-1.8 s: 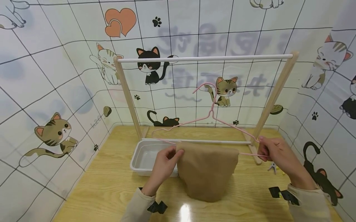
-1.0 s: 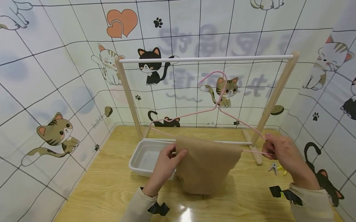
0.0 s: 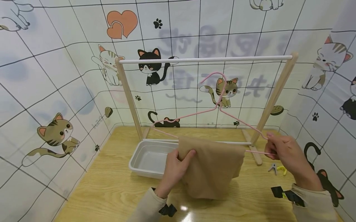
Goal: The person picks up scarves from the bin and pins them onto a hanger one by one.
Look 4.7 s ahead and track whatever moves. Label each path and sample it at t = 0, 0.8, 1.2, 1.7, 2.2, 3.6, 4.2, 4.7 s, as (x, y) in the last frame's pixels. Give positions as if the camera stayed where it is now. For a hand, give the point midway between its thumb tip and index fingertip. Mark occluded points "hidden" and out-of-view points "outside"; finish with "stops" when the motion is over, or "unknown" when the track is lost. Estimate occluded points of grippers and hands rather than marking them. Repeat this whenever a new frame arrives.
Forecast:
pink wire hanger: (219, 109) (213, 112) (209, 113) (218, 113) (217, 115) (213, 114) (217, 112) (208, 122)
brown scarf: (210, 168) (208, 168) (212, 171) (216, 172) (215, 173) (214, 172) (212, 171) (212, 179)
left hand: (195, 152) (233, 149) (236, 146) (212, 150) (195, 150) (187, 147) (171, 134) (170, 139)
right hand: (274, 145) (266, 145) (263, 146) (273, 147) (272, 148) (270, 146) (272, 146) (267, 148)

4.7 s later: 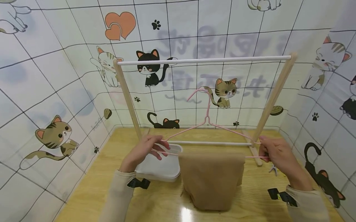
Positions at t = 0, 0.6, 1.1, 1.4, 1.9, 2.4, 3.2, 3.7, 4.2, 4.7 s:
pink wire hanger: (207, 123) (206, 126) (200, 124) (200, 125) (197, 125) (200, 125) stops
brown scarf: (211, 181) (211, 183) (207, 178) (206, 177) (203, 176) stops
left hand: (169, 140) (170, 147) (161, 147) (160, 147) (157, 148) stops
right hand: (266, 149) (263, 149) (272, 142) (284, 143) (286, 155) (281, 161) (275, 169) (277, 174) (277, 170) (276, 170)

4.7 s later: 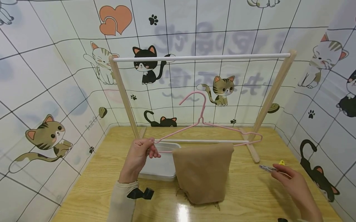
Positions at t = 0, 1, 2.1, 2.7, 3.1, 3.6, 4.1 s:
blue-gray clothespin: (268, 168) (260, 168) (238, 157) (225, 154) (215, 154) (205, 152) (196, 151)
right hand: (273, 167) (271, 166) (252, 160) (238, 156) (228, 155) (217, 153) (209, 152)

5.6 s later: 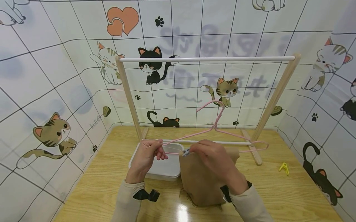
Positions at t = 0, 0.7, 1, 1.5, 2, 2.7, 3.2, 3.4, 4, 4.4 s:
pink wire hanger: (214, 129) (216, 131) (219, 135) (216, 134) (214, 130) (211, 127) (208, 126) (207, 126) (209, 123) (209, 123)
blue-gray clothespin: (186, 151) (185, 152) (187, 154) (184, 153) (183, 155) (182, 150) stops
left hand: (164, 147) (165, 148) (166, 148) (158, 146) (156, 145) (154, 144) (152, 143) (152, 143) (152, 143) (158, 142)
right hand: (194, 152) (190, 151) (189, 150) (187, 149) (186, 151) (186, 146) (229, 155) (252, 155) (267, 147) (257, 139)

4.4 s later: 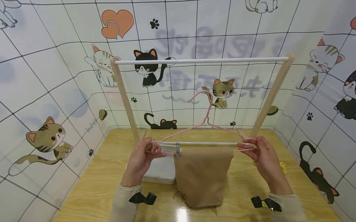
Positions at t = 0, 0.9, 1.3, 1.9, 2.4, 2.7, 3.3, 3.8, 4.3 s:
yellow clothespin: (283, 167) (283, 167) (283, 167) (282, 164) (279, 165) (278, 164) (280, 161) (281, 156) (273, 153)
right hand: (254, 139) (263, 141) (284, 152) (283, 164) (282, 168) (283, 167) (287, 161) (288, 155) (285, 153)

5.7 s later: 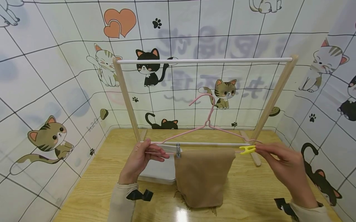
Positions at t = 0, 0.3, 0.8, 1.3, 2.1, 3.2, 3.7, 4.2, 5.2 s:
pink wire hanger: (207, 126) (208, 127) (209, 128) (209, 129) (210, 126) (213, 131) (214, 132) (222, 125) (229, 113)
brown scarf: (203, 177) (203, 177) (203, 178) (202, 178) (204, 179) (204, 181) (205, 183) (214, 182) (222, 168)
blue-gray clothespin: (179, 150) (179, 151) (179, 151) (179, 151) (180, 151) (181, 153) (182, 154) (191, 148) (199, 134)
yellow clothespin: (248, 149) (241, 150) (235, 152) (232, 154) (233, 153) (237, 159) (238, 162) (248, 159) (255, 147)
left hand: (158, 146) (158, 146) (158, 145) (157, 147) (158, 146) (159, 146) (164, 144) (155, 133) (125, 115)
right hand: (259, 150) (254, 152) (245, 154) (241, 156) (238, 152) (251, 153) (254, 156) (265, 155) (279, 147)

